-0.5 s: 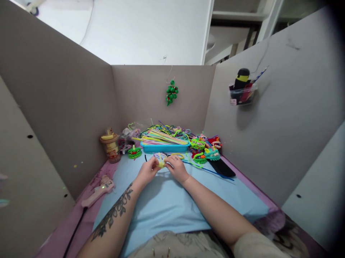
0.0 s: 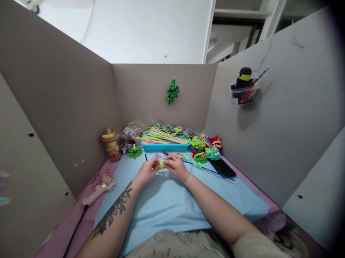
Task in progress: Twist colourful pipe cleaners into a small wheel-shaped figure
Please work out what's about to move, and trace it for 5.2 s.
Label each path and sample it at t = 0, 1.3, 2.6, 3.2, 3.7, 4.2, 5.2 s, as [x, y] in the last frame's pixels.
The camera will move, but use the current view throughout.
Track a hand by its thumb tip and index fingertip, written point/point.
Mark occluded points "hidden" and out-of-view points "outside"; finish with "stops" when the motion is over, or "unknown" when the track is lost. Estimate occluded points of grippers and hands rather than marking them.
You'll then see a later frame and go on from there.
yellow and lilac pipe cleaner figure: [161, 162] [149, 159] [161, 166] [163, 164] [161, 165] [162, 167] [162, 158]
left hand: [159, 168]/[158, 166] [151, 163]/[153, 159] [156, 171]/[163, 160] [158, 168]/[163, 158] [159, 170]/[163, 159] [160, 172]/[165, 160] [163, 164]/[158, 156]

